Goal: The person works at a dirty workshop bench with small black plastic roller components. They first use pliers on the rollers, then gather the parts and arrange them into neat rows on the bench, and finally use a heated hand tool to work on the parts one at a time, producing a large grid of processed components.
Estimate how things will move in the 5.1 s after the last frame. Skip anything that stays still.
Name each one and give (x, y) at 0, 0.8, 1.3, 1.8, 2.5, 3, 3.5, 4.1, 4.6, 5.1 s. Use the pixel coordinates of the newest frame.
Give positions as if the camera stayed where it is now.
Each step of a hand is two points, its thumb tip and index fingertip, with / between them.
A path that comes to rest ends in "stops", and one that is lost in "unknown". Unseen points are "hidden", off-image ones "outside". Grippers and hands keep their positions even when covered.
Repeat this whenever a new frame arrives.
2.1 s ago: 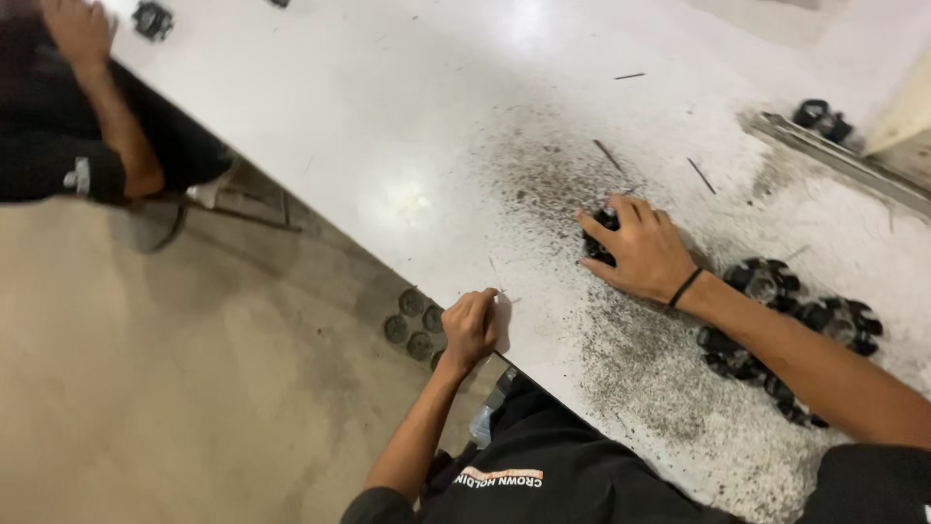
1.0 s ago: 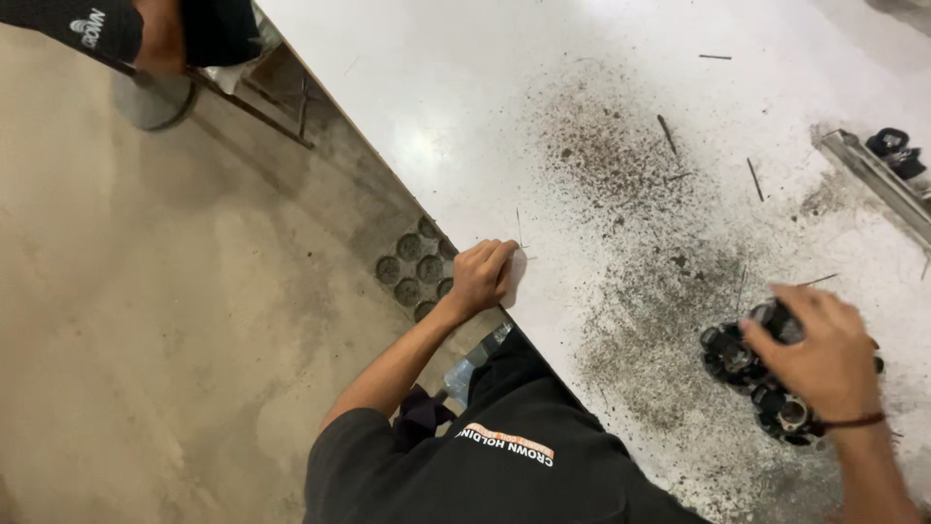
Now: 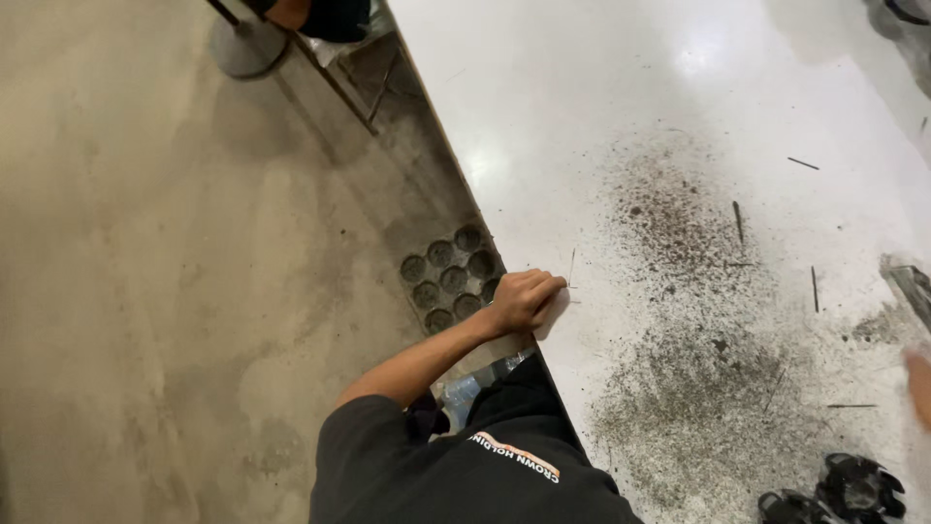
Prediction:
black round segmented assembly: (793, 511) (748, 466) (817, 206) hidden hidden hidden hidden hidden hidden hidden
long thin wire: hidden hidden hidden hidden (587, 221) (592, 217) (606, 215) (592, 207) stops
left hand: (553, 293)/(560, 283) (553, 295)/(559, 286) (553, 298)/(559, 288) (559, 288)/(566, 270) (492, 240)/(505, 235) (524, 233)/(539, 237) (524, 248)/(509, 227) (563, 208)/(544, 133) (589, 98)/(552, 14) (579, 94)/(550, 29)

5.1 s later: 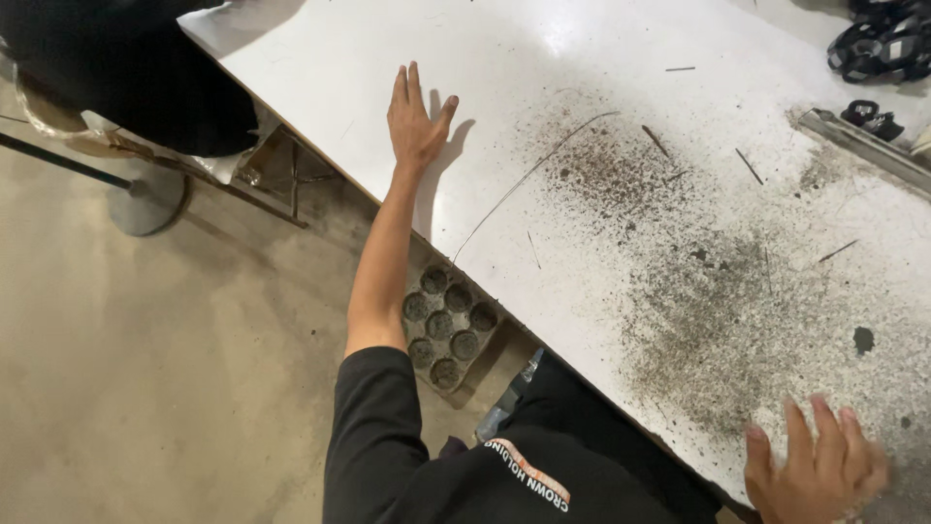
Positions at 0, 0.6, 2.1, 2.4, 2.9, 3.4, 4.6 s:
pile of small black plastic rollers: hidden hidden (558, 60) (552, 57) (539, 118) (546, 117) outside
left hand: (466, 86)/(414, 43) (457, 94)/(419, 59) (458, 110)/(422, 73) (446, 104)/(409, 70) (485, 77)/(466, 52) (468, 73)/(442, 53) (751, 273)/(771, 216)
right hand: (758, 432)/(797, 417) (691, 320)/(713, 285) (567, 50)/(605, 1) (569, 50)/outside unknown

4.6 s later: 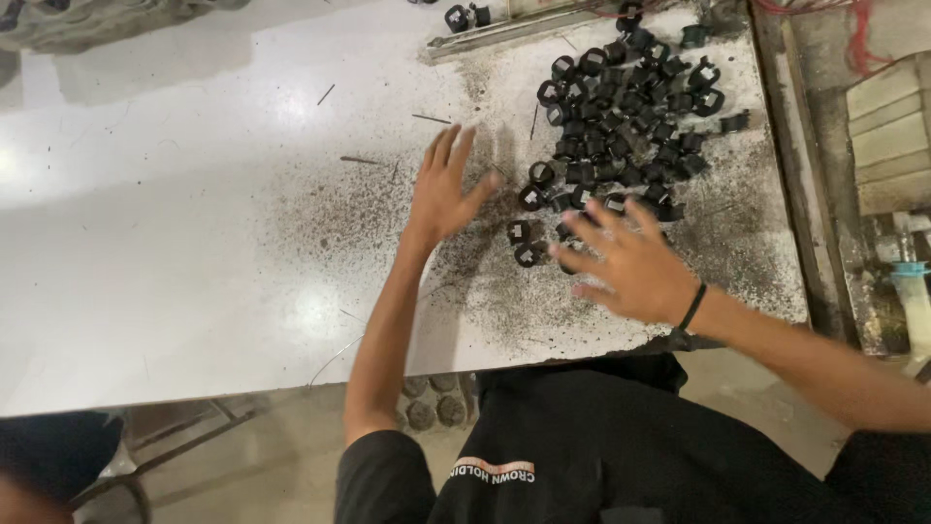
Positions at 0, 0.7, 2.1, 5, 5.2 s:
pile of small black plastic rollers: (626, 131) (648, 138) (663, 203) stops
left hand: (499, 182)/(476, 130) (583, 79)/(566, 34) (530, 137)/(545, 118) (523, 231)/(534, 170) (522, 233)/(531, 179)
right hand: (572, 281)/(550, 236) (569, 231)/(559, 207) (589, 216)/(579, 202) (601, 210)/(600, 212) (581, 209)/(573, 200)

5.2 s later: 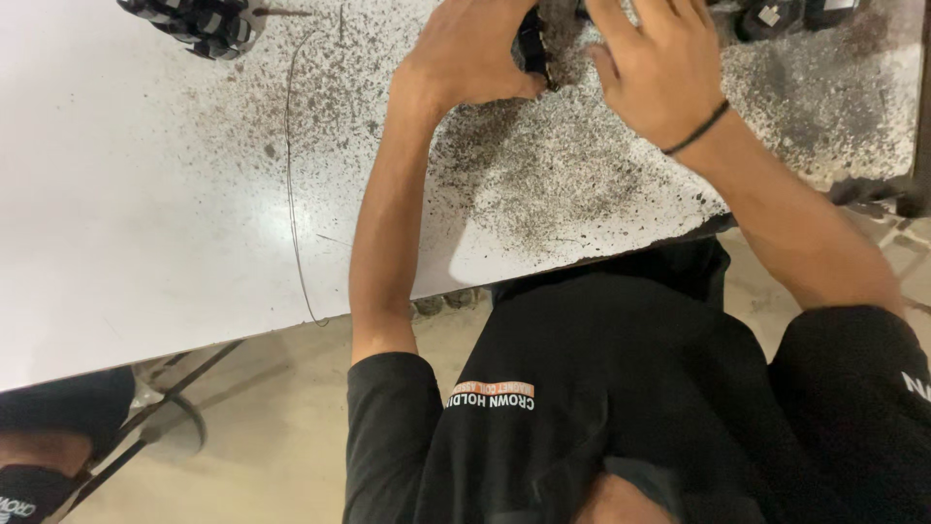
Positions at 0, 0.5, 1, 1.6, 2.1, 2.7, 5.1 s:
small black plastic roller: hidden (561, 124) (540, 99) (544, 102) (550, 124) stops
small black plastic roller: hidden hidden hidden hidden (649, 57) (555, 167) (562, 183)
left hand: (532, 88)/outside (530, 89)/outside (537, 118)/outside (534, 121)/(536, 107) (551, 158)/(549, 139) (546, 160)/(549, 147) outside
right hand: (615, 40)/(605, 27) (573, 129)/(572, 109) (652, 35)/(644, 31) (573, 165)/(570, 159) (663, 64)/(668, 57) (702, 52)/(710, 31) outside

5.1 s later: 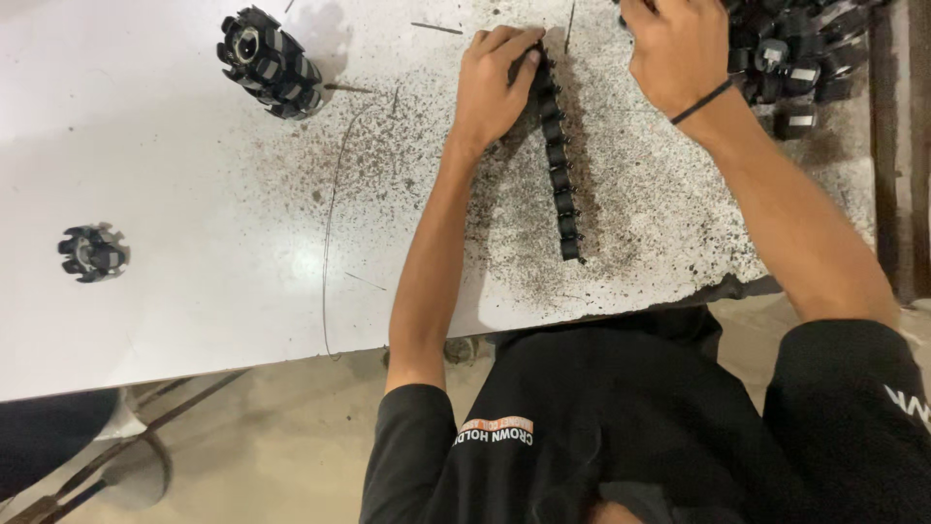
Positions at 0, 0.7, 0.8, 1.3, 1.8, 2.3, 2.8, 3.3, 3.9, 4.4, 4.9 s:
small black plastic roller: (626, 15) (579, 52) (579, 44) (575, 39) (578, 45) stops
small black plastic roller: hidden hidden outside (573, 55) (583, 67) (583, 71) (582, 67) (582, 64) hidden hidden hidden
small black plastic roller: hidden hidden hidden hidden hidden hidden (649, 75) (643, 95) (592, 110) (592, 112) (610, 134)
small black plastic roller: hidden hidden hidden hidden hidden hidden hidden hidden hidden (625, 145) (606, 140)
left hand: (532, 51)/(538, 25) (565, 59)/(573, 26) (569, 55)/(583, 20) (571, 52)/(577, 33) (580, 61)/(593, 26) (581, 79)/(599, 51) (591, 80)/(623, 35) (586, 81)/(603, 15) (585, 132)/(607, 44) (579, 144)/(598, 49) (579, 167)/(611, 45)

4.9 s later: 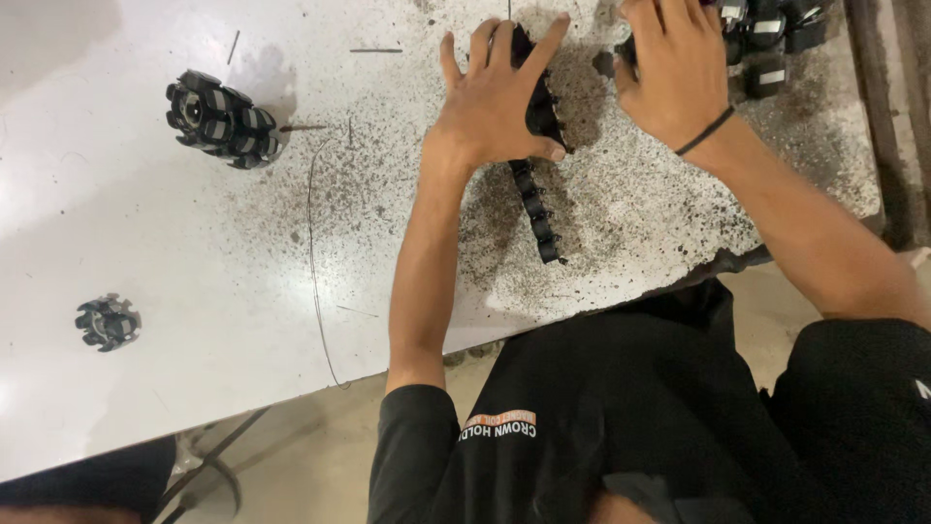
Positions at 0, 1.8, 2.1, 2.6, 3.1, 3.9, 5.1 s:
small black plastic roller: (554, 141) (569, 160) stops
left hand: (551, 156)/(558, 26) (570, 205)/(567, 193) (563, 205)/(570, 193) (563, 205)/(565, 200) (564, 226)/(571, 216) (567, 230)/(572, 222) (533, 32)/outside
right hand: (628, 51)/(633, 17) (683, 67)/(676, 63) (688, 54)/(688, 61) (593, 235)/(606, 221) (660, 98)/(651, 94) (656, 144)/(664, 144) unknown

